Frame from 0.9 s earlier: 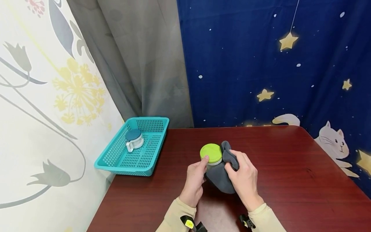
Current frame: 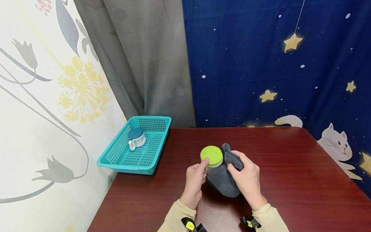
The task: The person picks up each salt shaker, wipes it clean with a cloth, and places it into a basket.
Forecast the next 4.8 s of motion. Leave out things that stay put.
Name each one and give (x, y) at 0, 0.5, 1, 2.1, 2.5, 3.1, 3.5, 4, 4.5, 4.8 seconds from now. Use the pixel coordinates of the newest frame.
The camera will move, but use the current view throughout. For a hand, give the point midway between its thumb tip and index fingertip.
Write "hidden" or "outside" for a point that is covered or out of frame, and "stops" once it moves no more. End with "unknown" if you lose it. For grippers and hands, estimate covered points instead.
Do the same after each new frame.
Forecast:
salt shaker with lime green lid: (212, 159) (212, 162) (216, 165) (217, 169) (215, 168) (214, 168) (214, 169) (219, 176) stops
dark gray cloth: (227, 173) (227, 171) (231, 179) (234, 173) (233, 177) (233, 180) (234, 175) (238, 174) (239, 187) (239, 187)
left hand: (203, 167) (205, 169) (209, 170) (207, 174) (206, 170) (202, 169) (202, 171) (203, 176) (206, 174) (207, 173)
right hand: (228, 157) (227, 154) (228, 162) (229, 155) (226, 160) (225, 163) (227, 158) (225, 158) (219, 169) (220, 167)

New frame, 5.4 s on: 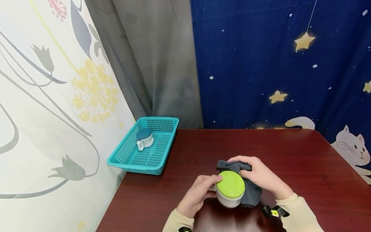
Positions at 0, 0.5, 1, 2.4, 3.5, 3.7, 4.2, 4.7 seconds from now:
salt shaker with lime green lid: (230, 189) (232, 192) (230, 191) (224, 187) (215, 171) (213, 168) (214, 167) (211, 168)
dark gray cloth: (248, 185) (250, 191) (249, 195) (243, 202) (236, 195) (235, 193) (233, 183) (226, 176)
left hand: (219, 182) (221, 184) (219, 183) (213, 177) (203, 167) (202, 167) (201, 173) (207, 175)
right hand: (231, 168) (226, 176) (223, 179) (221, 180) (226, 174) (227, 174) (230, 166) (220, 168)

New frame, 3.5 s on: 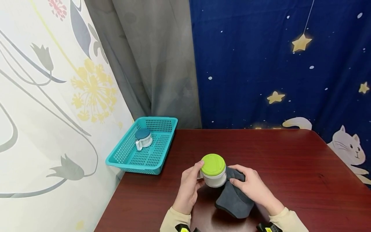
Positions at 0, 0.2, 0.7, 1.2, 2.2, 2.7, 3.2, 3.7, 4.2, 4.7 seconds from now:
dark gray cloth: (234, 194) (233, 192) (232, 182) (224, 175) (225, 174) (221, 179) (220, 179) (228, 172) (222, 175) (221, 179)
left hand: (201, 166) (200, 167) (200, 172) (206, 174) (209, 176) (205, 180) (208, 180) (211, 180) (209, 181) (208, 183)
right hand: (225, 174) (225, 173) (229, 165) (219, 167) (223, 162) (214, 170) (214, 169) (224, 160) (216, 165) (214, 170)

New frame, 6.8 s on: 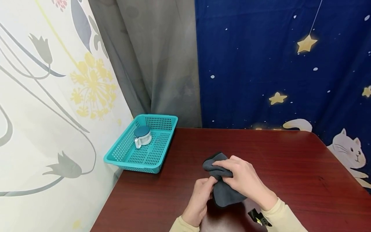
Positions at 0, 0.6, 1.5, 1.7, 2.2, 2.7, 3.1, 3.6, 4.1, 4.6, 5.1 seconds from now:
salt shaker with lime green lid: hidden (218, 176) hidden hidden hidden (218, 174) (215, 171) (213, 167) (201, 160) (195, 157) (187, 155)
dark gray cloth: (223, 181) (229, 174) (222, 180) (222, 180) (223, 183) (231, 178) (232, 180) (232, 181) (245, 183) (255, 187) (264, 190)
left hand: (211, 185) (216, 185) (214, 185) (215, 186) (215, 188) (211, 181) (207, 177) (200, 171) (187, 164) (183, 158) (176, 156)
right hand: (215, 171) (225, 160) (217, 171) (216, 172) (216, 171) (226, 161) (228, 163) (230, 165) (243, 166) (252, 171) (260, 174)

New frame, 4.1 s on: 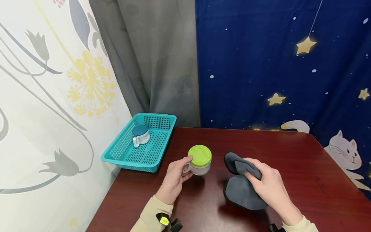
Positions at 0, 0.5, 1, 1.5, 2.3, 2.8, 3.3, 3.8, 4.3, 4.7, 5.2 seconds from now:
salt shaker with lime green lid: (199, 160) (193, 156) (185, 155) (176, 151) (160, 133) (158, 128) (157, 133) (155, 137) stops
dark gray cloth: (243, 183) (253, 187) (261, 190) (271, 191) (283, 197) (288, 199) (290, 198) (290, 199) (288, 202) stops
left hand: (185, 164) (181, 158) (174, 155) (163, 153) (148, 131) (146, 125) (147, 128) (145, 133) (144, 136) (141, 137) (139, 134)
right hand: (241, 167) (250, 171) (258, 174) (267, 174) (279, 181) (283, 182) (286, 182) (286, 184) (282, 188) (279, 189) (277, 187)

